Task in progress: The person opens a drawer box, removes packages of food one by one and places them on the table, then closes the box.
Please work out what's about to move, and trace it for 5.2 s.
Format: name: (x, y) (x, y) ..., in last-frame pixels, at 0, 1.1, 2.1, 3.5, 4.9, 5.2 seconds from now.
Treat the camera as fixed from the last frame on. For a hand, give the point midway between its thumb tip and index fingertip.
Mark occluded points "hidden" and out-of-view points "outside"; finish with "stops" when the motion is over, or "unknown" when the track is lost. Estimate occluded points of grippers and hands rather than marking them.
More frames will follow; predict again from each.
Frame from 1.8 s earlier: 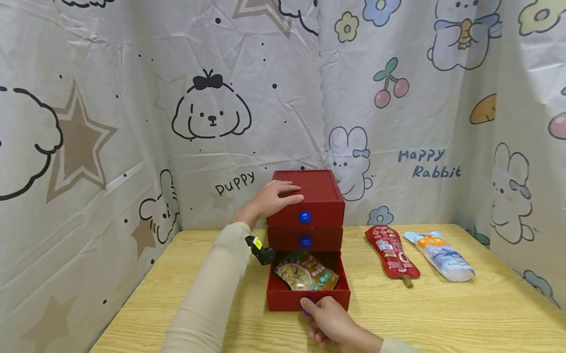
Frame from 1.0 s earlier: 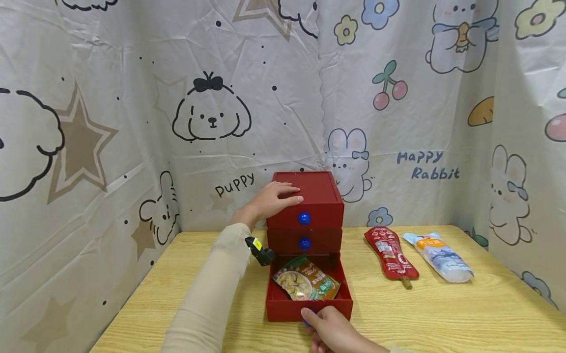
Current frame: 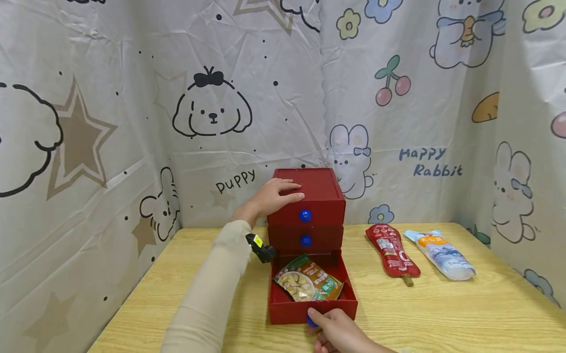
green and orange soup packet: (309, 280) (309, 280) (309, 280) (296, 277) stops
right hand: (306, 319) (314, 332) (300, 280) stops

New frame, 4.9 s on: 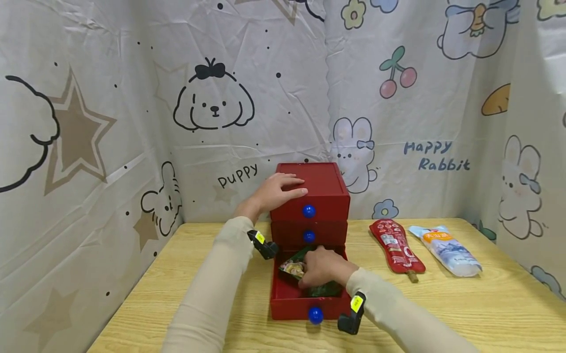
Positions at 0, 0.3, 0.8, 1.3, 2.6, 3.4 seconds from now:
green and orange soup packet: (305, 274) (305, 273) (307, 271) (309, 270) (320, 274) (344, 268)
right hand: (304, 278) (304, 277) (306, 277) (308, 276) (319, 278) (340, 271)

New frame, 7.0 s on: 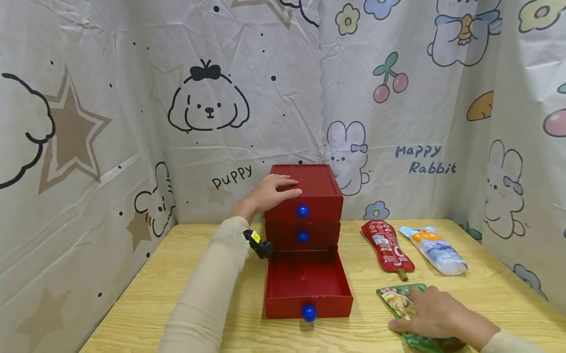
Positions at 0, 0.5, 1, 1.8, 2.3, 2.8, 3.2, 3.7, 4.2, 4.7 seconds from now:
right hand: (397, 305) (388, 284) (359, 280) (329, 292) (312, 311) (310, 321) (307, 316) (300, 314) (299, 313) (300, 309)

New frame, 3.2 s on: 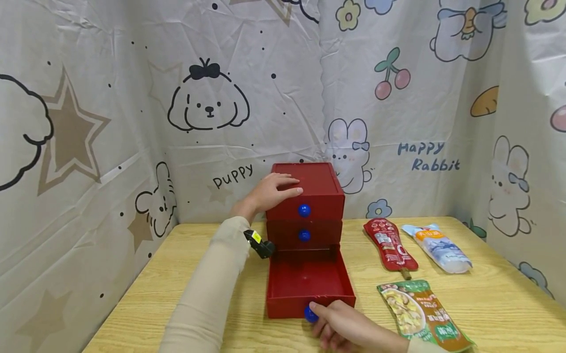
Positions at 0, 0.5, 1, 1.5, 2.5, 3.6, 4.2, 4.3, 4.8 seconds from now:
red bottom drawer with blue knob: (309, 289) (307, 289) (306, 289) (306, 287) (306, 282) (305, 278) (305, 276) stops
right hand: (309, 317) (301, 314) (301, 313) (302, 309) (301, 301) (299, 295) (300, 293) stops

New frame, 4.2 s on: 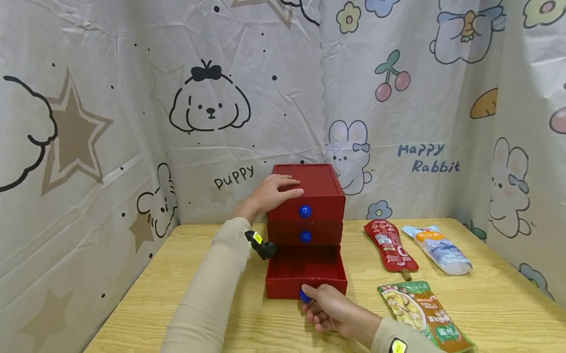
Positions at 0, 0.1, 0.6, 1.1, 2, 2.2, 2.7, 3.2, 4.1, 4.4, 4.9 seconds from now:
red bottom drawer with blue knob: (305, 277) (305, 277) (304, 274) (303, 274) (305, 270) (305, 269) (305, 268) (305, 266) (305, 262) (304, 260) (304, 257)
right hand: (300, 293) (300, 293) (299, 290) (298, 287) (299, 284) (300, 282) (300, 280) (300, 277) (299, 273) (299, 271) (299, 266)

